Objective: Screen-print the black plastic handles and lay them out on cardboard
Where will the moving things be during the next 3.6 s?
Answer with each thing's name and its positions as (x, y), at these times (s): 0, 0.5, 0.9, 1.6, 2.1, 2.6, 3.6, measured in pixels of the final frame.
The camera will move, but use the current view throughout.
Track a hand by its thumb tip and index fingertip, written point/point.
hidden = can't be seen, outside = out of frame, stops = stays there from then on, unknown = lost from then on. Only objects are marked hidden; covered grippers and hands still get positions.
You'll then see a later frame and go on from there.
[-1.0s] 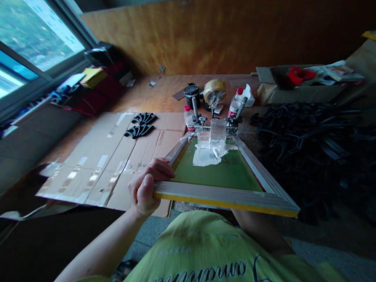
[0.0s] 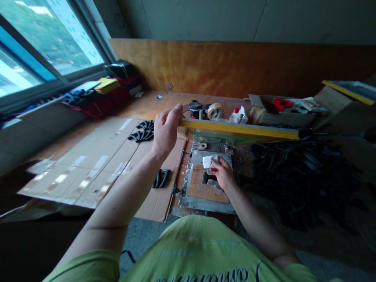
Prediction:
small white wiping cloth: (209, 161) (208, 157) (207, 153) (206, 156) (207, 145) (204, 144) (204, 143)
right hand: (211, 161)/(213, 160) (209, 158)/(214, 155) (209, 150)/(208, 150) (208, 153)/(208, 148) (212, 143)/(216, 143) (211, 141)/(217, 145) (210, 140)/(215, 145)

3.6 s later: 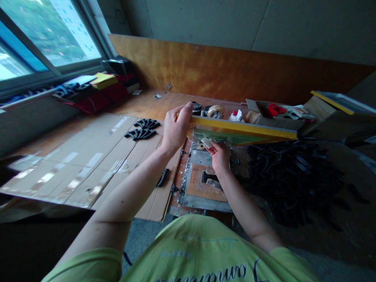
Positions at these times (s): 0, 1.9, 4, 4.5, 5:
yellow-edged screen printing frame: (229, 132) (230, 133) (213, 177) stops
left hand: (191, 102)/(187, 121) (179, 104)/(186, 119) (181, 192)/(175, 175) (183, 193)/(179, 178) (184, 193)/(180, 178)
right hand: (214, 140)/(218, 145) (225, 172)/(223, 172) (224, 150)/(228, 138) (219, 161)/(220, 157) (220, 161)/(223, 157)

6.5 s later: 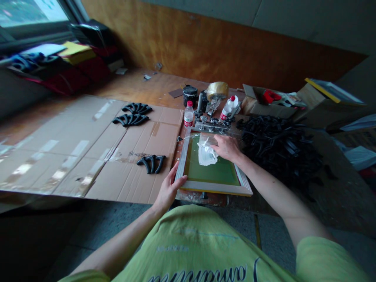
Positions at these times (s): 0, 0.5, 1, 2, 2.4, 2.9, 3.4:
yellow-edged screen printing frame: (213, 161) (212, 162) (218, 153) (205, 162) (206, 162) (207, 164) (230, 113)
ink-covered squeegee: (209, 143) (208, 151) (216, 130) (207, 155) (209, 159) (209, 142) hidden
left hand: (185, 175)/(180, 160) (185, 175)/(179, 161) (173, 150)/(187, 148) (182, 176)/(181, 170) (181, 176)/(180, 169) (182, 174)/(179, 163) (177, 108)/(189, 109)
right hand: (212, 145)/(214, 142) (207, 158)/(209, 154) (218, 136)/(220, 130) (208, 158)/(206, 159) (208, 163)/(208, 163) (208, 145)/(207, 133) (220, 151)/(223, 155)

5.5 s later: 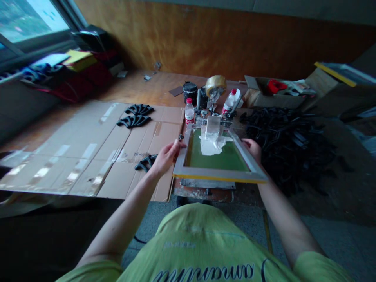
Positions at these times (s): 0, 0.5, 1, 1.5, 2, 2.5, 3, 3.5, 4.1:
yellow-edged screen printing frame: (214, 154) (208, 159) (208, 159) (219, 143) (230, 108) stops
ink-covered squeegee: (213, 128) (209, 155) (210, 161) (213, 121) hidden hidden hidden hidden hidden
black plastic handle: (141, 165) (141, 165) (141, 165) (141, 165) (141, 165) (141, 165) (141, 165) (140, 165) (124, 152)
black plastic handle: hidden hidden hidden (211, 162) (208, 155) (137, 167) (136, 171) (135, 170) (120, 157)
black plastic handle: hidden hidden hidden hidden hidden hidden (224, 155) (206, 159) (205, 159)
bunch of three black plastic handles: (151, 161) (151, 161) (151, 161) (151, 161) (151, 161) (151, 161) (151, 161) (148, 160) (129, 148)
left hand: (180, 142)/(186, 144) (187, 165)/(184, 157) (187, 165)/(184, 157) (179, 132)/(186, 134) (204, 151)/(204, 157) (146, 164)/(151, 168) (143, 166)/(141, 178) (165, 168)/(155, 164) (147, 161)/(142, 156)

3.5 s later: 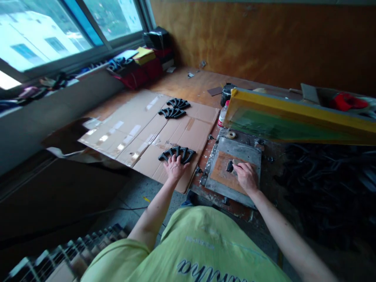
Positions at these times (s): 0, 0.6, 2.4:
black plastic handle: (172, 154) (161, 139) (173, 128)
black plastic handle: (165, 157) (155, 142) (167, 128)
bunch of three black plastic handles: (185, 154) (167, 137) (181, 130)
left hand: (189, 163)/(181, 156) (176, 151)/(172, 146) unknown
right hand: (236, 169)/(231, 166) (236, 170)/(230, 164) (248, 154)/(253, 141)

